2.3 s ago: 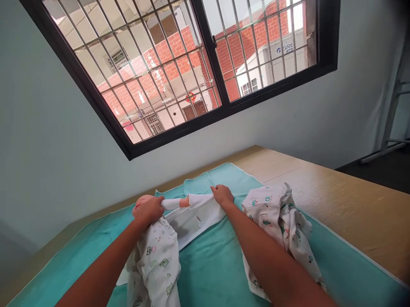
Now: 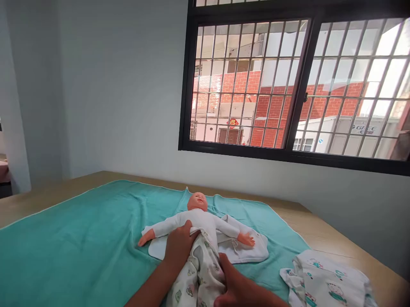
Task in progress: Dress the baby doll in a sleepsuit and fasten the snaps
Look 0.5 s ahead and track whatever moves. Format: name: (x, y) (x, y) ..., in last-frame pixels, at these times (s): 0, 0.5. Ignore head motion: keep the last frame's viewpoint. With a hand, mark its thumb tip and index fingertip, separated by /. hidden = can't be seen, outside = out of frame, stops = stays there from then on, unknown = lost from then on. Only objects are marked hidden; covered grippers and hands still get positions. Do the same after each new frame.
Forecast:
left hand: (199, 228)/(191, 233) (187, 251)/(185, 255)
right hand: (216, 301)/(213, 262) (207, 279)/(213, 269)

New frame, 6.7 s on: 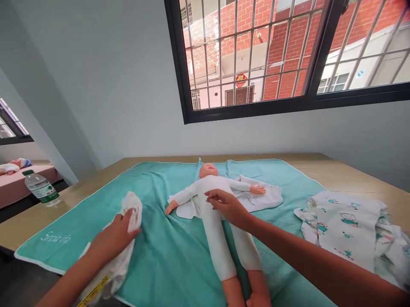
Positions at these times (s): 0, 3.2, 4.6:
white baby pants with pastel leaf print: (117, 254) (135, 218) hidden
plain white baby top: (253, 198) (219, 201) (128, 233)
left hand: (134, 222)/(130, 208) (200, 195)/(196, 192) (163, 210)/(164, 201)
right hand: (210, 200)/(208, 202) (257, 201)/(261, 195) (305, 239)/(298, 240)

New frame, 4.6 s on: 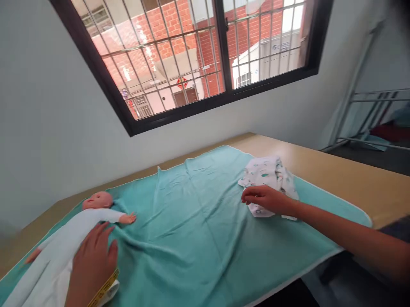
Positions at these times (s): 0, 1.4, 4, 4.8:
plain white baby top: (64, 286) hidden (95, 255) (95, 255)
white baby top with teal print: (266, 177) (247, 170) (184, 196) (176, 199)
left hand: (123, 234)/(123, 224) (203, 166)/(206, 169) (146, 184)/(141, 181) (189, 184)/(190, 182)
right hand: (243, 200)/(242, 203) (279, 174)/(278, 170) (208, 169)/(212, 172) (212, 196)/(209, 193)

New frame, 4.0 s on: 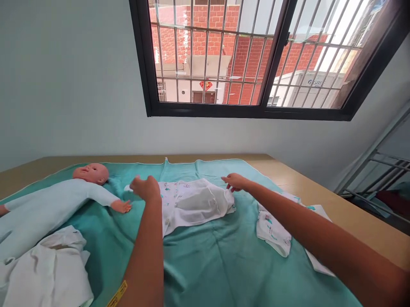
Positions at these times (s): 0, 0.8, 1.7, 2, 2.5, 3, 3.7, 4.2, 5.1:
white baby top with teal print: (189, 203) (180, 205) (191, 202) (191, 203) (197, 201) (199, 202) (195, 196) (196, 198) (198, 198)
left hand: (150, 176)/(145, 170) (196, 191)/(197, 188) (193, 190)/(195, 186) (183, 190)/(186, 183) (188, 186)/(191, 183) (179, 203)/(173, 195) (197, 218)/(199, 208) (196, 217)/(198, 219) (191, 215)/(198, 209)
right hand: (222, 180)/(226, 184) (225, 215)/(221, 209) (235, 172)/(234, 175) (218, 184)/(222, 189) (230, 180)/(232, 188) (233, 181)/(232, 181) (202, 223)/(205, 215) (207, 220)/(209, 216) (203, 219)/(205, 218)

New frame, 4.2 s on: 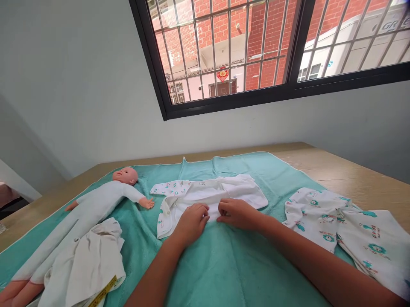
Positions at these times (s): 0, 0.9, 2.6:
white baby top with teal print: (208, 198) (211, 198) (211, 210)
left hand: (208, 216)/(210, 219) (203, 215)/(211, 209) (190, 206)/(189, 205)
right hand: (220, 221)/(223, 217) (216, 219)/(219, 218) (232, 199)/(228, 190)

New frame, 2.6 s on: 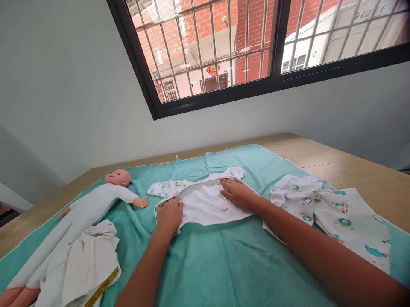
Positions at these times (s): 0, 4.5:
baby doll with white cloth body: (86, 211) (209, 191)
white baby top with teal print: (202, 202) (175, 204)
left hand: (181, 201)/(182, 200) (158, 183)/(163, 189)
right hand: (221, 190)/(218, 182) (177, 193)/(180, 187)

